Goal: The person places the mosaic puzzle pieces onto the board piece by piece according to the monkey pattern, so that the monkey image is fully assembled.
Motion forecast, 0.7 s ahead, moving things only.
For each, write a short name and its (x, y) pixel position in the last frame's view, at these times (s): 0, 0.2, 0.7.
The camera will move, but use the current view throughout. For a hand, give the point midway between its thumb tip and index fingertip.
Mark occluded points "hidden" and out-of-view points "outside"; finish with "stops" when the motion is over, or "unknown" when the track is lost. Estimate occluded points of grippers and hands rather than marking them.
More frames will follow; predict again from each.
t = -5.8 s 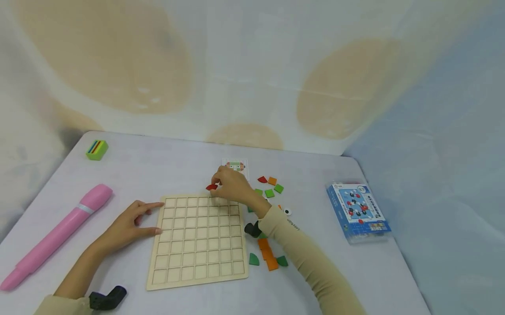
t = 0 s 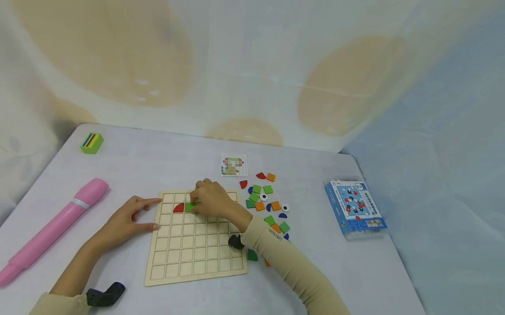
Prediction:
right hand: (193, 209) (193, 209) (227, 191)

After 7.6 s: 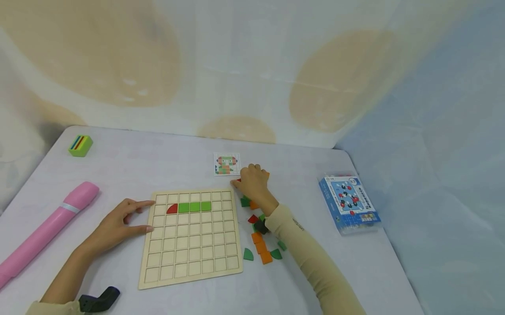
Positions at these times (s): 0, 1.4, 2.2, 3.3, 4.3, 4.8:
red quarter-circle tile: (238, 181) (220, 201) (216, 204) stops
blue semicircle tile: (244, 188) (244, 188) (244, 188) (244, 188) (244, 186) (195, 204)
right hand: (240, 184) (221, 203) (217, 209) (255, 192) (245, 188) (197, 206)

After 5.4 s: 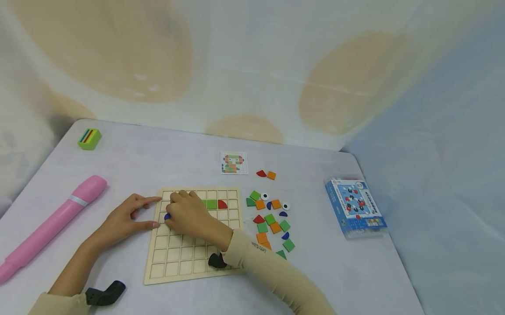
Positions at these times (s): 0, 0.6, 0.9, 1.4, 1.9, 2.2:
right hand: (172, 218) (168, 216) (168, 218) (167, 221) (174, 219) (210, 203)

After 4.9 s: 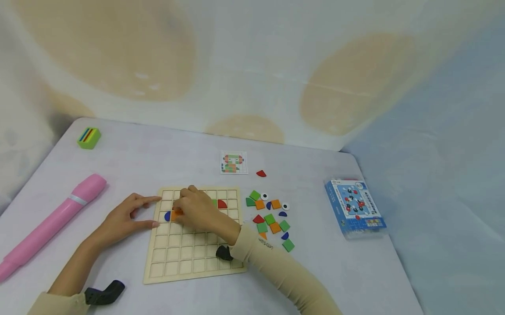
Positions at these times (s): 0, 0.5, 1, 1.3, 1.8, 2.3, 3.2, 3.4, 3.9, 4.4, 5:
round white eye tile: (264, 196) (264, 196) (265, 196) (265, 195) (266, 195) (254, 197) (230, 203) (214, 210) (190, 218) stops
right hand: (176, 216) (213, 197) (262, 191) (267, 196) (265, 197) (267, 194) (230, 205) (214, 212) (192, 220) stops

